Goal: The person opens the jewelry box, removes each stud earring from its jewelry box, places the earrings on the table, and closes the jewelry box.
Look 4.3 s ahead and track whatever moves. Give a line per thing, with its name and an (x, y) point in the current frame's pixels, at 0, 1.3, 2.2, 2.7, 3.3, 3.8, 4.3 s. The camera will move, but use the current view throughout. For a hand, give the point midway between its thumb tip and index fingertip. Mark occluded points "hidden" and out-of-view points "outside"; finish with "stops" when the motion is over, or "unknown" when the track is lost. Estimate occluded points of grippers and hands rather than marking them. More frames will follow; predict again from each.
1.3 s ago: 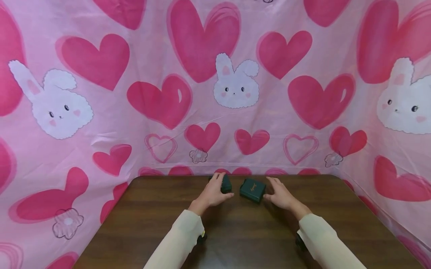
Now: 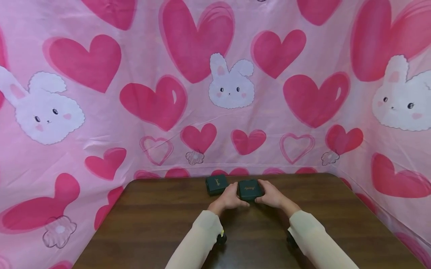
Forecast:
dark green jewelry box lid with gold lettering: (250, 188) (247, 190) (243, 194) (241, 199) (240, 206) (240, 211) (240, 212)
dark green jewelry box base: (250, 194) (246, 196) (243, 200) (241, 205) (240, 212) (240, 217) (240, 218)
left hand: (246, 197) (241, 196) (236, 201) (234, 204) (232, 212) (233, 216) (232, 221)
right hand: (257, 192) (254, 194) (248, 198) (248, 202) (246, 210) (247, 215) (245, 217)

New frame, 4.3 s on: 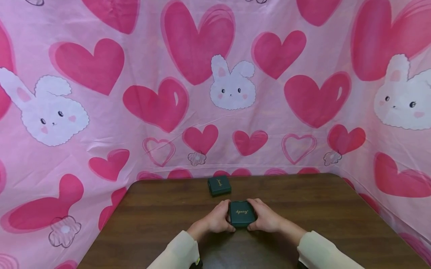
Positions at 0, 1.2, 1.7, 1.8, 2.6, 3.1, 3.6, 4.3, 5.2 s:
right hand: (247, 217) (236, 216) stops

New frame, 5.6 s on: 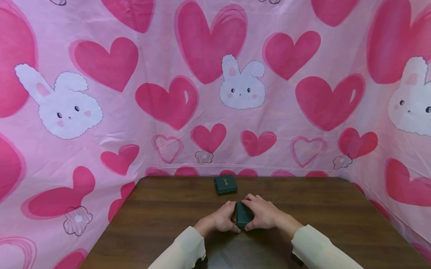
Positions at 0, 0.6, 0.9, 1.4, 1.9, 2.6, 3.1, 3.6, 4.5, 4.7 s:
dark green jewelry box lid with gold lettering: (246, 213) (246, 212) (247, 211) (248, 211) (248, 211) (248, 211) (248, 212) (250, 212) (260, 213) (260, 213)
right hand: (242, 219) (241, 219) (242, 216) (244, 215) (244, 216) (244, 217) (245, 218) (248, 217) (258, 219) (259, 219)

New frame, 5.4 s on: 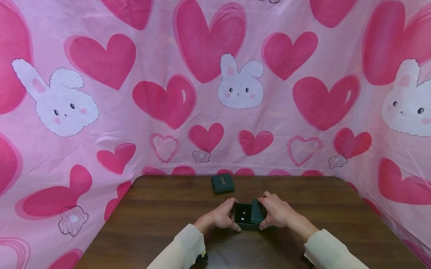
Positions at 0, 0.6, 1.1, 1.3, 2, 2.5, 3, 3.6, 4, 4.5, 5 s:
dark green jewelry box lid with gold lettering: (260, 211) (260, 208) (261, 205) (261, 203) (269, 200) (276, 200) (283, 199) (287, 199) (290, 199) (292, 200) (295, 200)
right hand: (259, 218) (260, 214) (261, 210) (262, 209) (270, 205) (277, 205) (285, 204) (289, 203) (292, 203) (293, 202) (296, 202)

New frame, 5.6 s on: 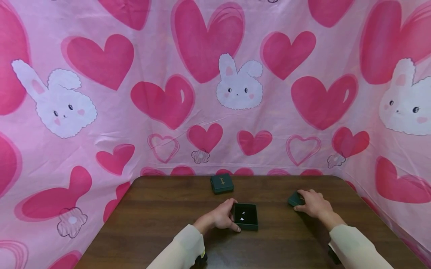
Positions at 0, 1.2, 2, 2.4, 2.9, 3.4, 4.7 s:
dark green jewelry box lid with gold lettering: (297, 200) (298, 200) (299, 200) (298, 200) (298, 201) (297, 201) (308, 202)
right hand: (299, 202) (299, 203) (299, 203) (299, 204) (300, 205) (297, 204) (282, 208)

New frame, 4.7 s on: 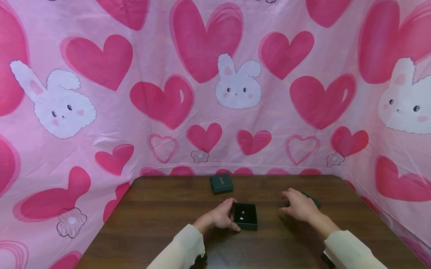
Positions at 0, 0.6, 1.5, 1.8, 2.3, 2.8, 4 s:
right hand: (281, 208) (275, 210) (267, 211) (264, 212) (261, 213) (257, 215) (250, 221)

